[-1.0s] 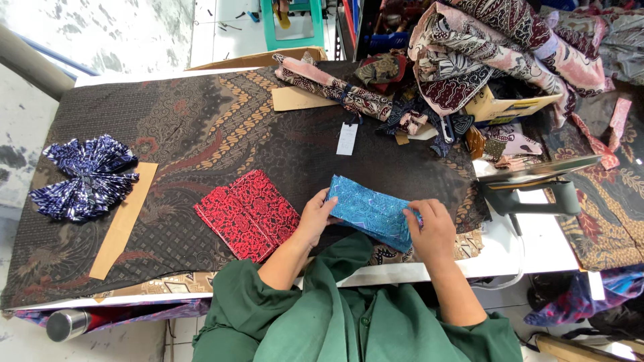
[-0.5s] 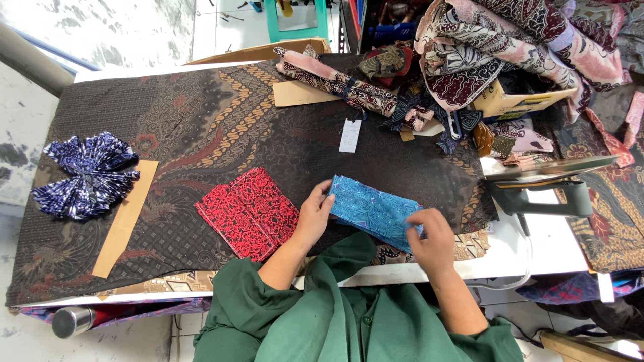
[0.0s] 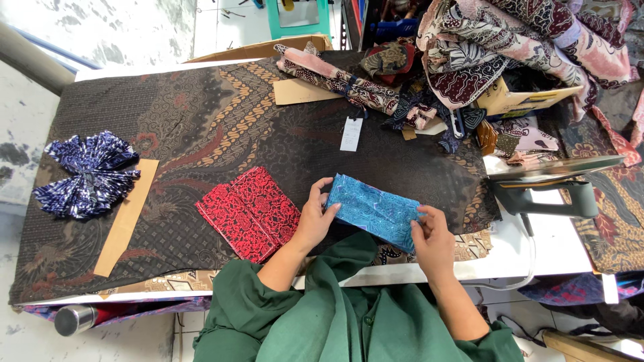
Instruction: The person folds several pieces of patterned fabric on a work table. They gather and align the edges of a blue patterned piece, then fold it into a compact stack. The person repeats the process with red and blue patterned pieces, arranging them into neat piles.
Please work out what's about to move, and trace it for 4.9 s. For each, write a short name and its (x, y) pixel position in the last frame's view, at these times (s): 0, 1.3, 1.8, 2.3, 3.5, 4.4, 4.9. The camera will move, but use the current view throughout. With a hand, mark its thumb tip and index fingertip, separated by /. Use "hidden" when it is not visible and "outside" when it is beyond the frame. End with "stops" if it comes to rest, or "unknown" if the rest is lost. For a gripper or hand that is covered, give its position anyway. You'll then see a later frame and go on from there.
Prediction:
stack of blue patterned fabric pieces: (373, 211) (379, 211) (375, 210) (376, 209) (391, 215) (380, 217) (397, 229)
left hand: (339, 204)/(332, 179) (333, 202)/(340, 195) (330, 201)/(337, 195) (332, 205)/(335, 196) (353, 193)/(350, 180) (340, 200)/(331, 177) (343, 205)/(336, 182)
right hand: (412, 222)/(418, 209) (354, 204)/(354, 184) (355, 208)/(355, 202) (346, 203)/(342, 181) (416, 222)/(423, 205) (380, 221)/(386, 196) (405, 230)/(399, 206)

